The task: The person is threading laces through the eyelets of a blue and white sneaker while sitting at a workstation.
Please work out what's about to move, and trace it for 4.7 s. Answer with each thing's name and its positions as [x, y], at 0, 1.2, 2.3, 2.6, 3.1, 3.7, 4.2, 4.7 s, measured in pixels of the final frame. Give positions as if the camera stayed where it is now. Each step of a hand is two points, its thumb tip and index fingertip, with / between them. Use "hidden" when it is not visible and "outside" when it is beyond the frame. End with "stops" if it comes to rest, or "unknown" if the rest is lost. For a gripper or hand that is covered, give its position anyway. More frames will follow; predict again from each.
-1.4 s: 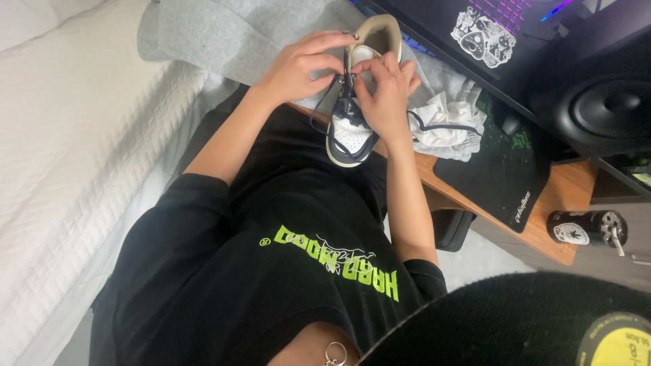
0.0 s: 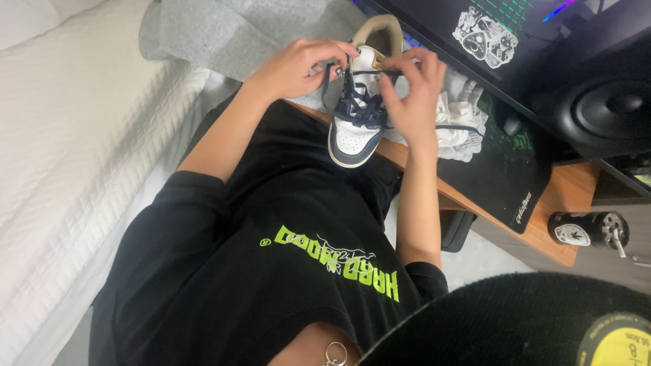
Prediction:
left hand: [333, 69]/[341, 71] [329, 73]/[352, 63] [358, 90]/[357, 84] [361, 89]/[364, 83] [370, 84]/[368, 84] [345, 36]/[344, 21] [369, 93]/[371, 96] [361, 94]/[360, 91]
right hand: [385, 75]/[385, 65] [502, 80]/[514, 77] [391, 100]/[399, 97] [400, 94]/[399, 97] [402, 91]/[400, 95] [387, 112]/[388, 120] [427, 92]/[431, 110] [437, 98]/[447, 114]

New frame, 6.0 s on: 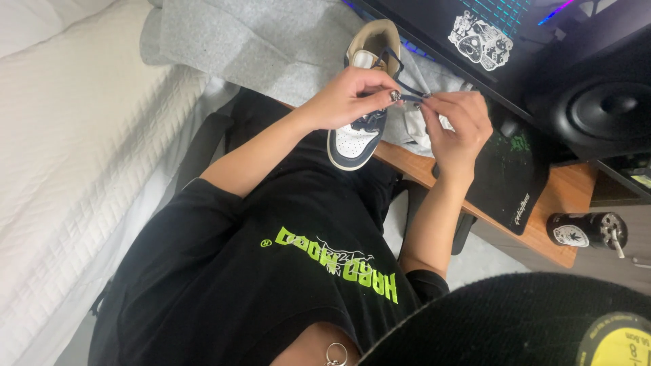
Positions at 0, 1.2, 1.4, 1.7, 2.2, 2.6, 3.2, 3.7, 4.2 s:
navy blue shoelace: [399, 99] [365, 91] [365, 92] [364, 106] [364, 103] [376, 108] stops
left hand: [395, 98]/[403, 103] [321, 77]/[322, 89] [316, 84]/[315, 93] [319, 115]/[316, 121] [346, 89]/[346, 89] [370, 92]/[374, 89] [377, 91]/[377, 93] stops
right hand: [422, 97]/[425, 102] [464, 87]/[462, 86] [460, 87]/[460, 87] [455, 89]/[457, 89] [410, 97]/[412, 96] [403, 94]/[407, 93] [398, 97]/[401, 99] [395, 96]/[399, 98] [390, 94]/[394, 99]

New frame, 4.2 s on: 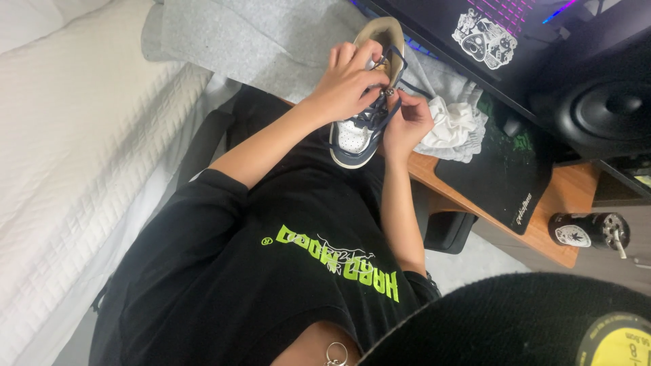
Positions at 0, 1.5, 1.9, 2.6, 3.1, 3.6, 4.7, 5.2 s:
navy blue shoelace: [378, 107] [370, 94] [370, 94] [372, 99] [373, 102] [370, 97] [366, 95] [363, 100]
left hand: [378, 87]/[381, 88] outside outside [375, 65]/[376, 67] [381, 84]/[379, 83] [372, 68]/[364, 67] [341, 27]/[350, 26] [379, 43]/[382, 41]
right hand: [393, 93]/[398, 97] [408, 96]/[390, 81] [403, 90]/[390, 81] [404, 80]/[390, 78] [402, 79]/[391, 80] [397, 80]/[390, 77] [395, 89]/[389, 82] [383, 81]/[382, 79]

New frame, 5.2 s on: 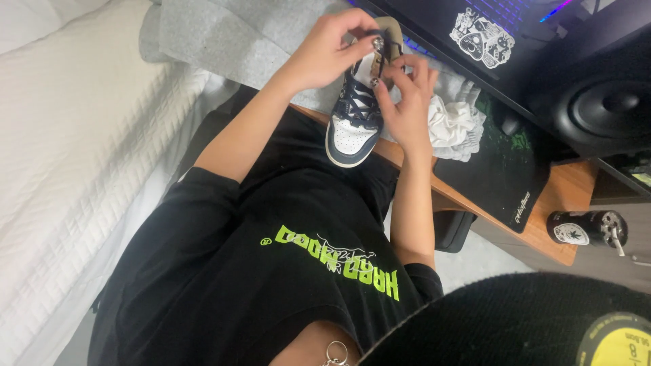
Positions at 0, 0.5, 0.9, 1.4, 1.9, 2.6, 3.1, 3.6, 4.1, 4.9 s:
left hand: [375, 42]/[378, 39] [383, 33]/[386, 40] [448, 43]/[441, 49] [409, 53]/[421, 38] [361, 67]/[355, 78] [373, 76]/[369, 68] [256, 14]/[252, 20] [349, 74]/[361, 65] [351, 68]/[346, 68] [348, 67]/[345, 68]
right hand: [380, 80]/[378, 77] [482, 84]/[468, 93] [409, 80]/[411, 48] [415, 58]/[387, 77] [438, 48]/[405, 58] [437, 65]/[414, 39] [458, 73]/[427, 79] [384, 95]/[386, 86] [392, 90]/[393, 97] [396, 90]/[397, 102]

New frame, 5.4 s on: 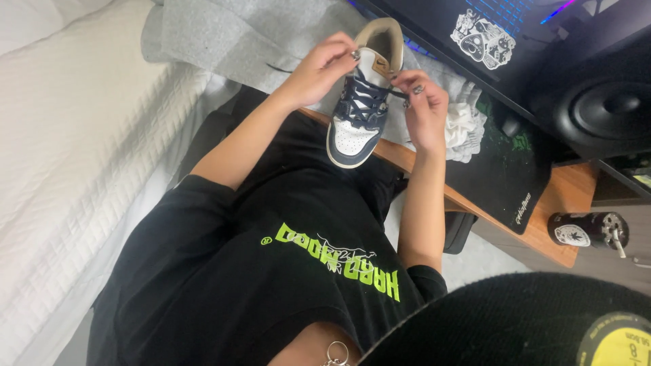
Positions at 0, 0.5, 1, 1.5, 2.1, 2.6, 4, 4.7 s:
left hand: [357, 58]/[356, 74] [377, 67]/[388, 62] [380, 72]/[391, 65] [386, 79]/[377, 79] [376, 91]/[376, 86] [371, 84]/[364, 84] [375, 83]/[370, 67] [378, 74]/[380, 73]
right hand: [412, 88]/[399, 96] [405, 77]/[404, 70] [394, 73]/[392, 63] [385, 89]/[375, 79] [400, 65]/[383, 67] [391, 68]/[376, 70] [392, 73]/[377, 74] [393, 76]/[379, 76]

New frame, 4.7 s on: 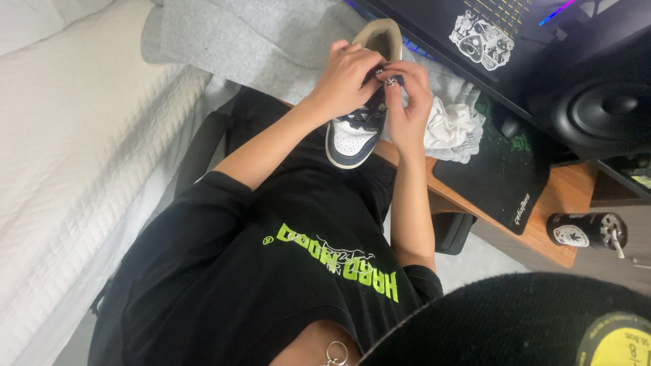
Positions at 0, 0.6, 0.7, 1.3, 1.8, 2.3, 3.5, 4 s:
left hand: [377, 76]/[380, 75] [370, 72]/[368, 73] [359, 68]/[359, 69] [336, 70]/[342, 68] [343, 63]/[347, 63] [348, 61]/[349, 64] [347, 60]/[348, 57] [337, 80]/[370, 60]
right hand: [392, 78]/[378, 78] [402, 77]/[389, 75] [404, 82]/[391, 84] [412, 90]/[402, 88] [422, 88]/[415, 78] [421, 93]/[417, 87] [431, 99]/[436, 84] [451, 118]/[450, 105]

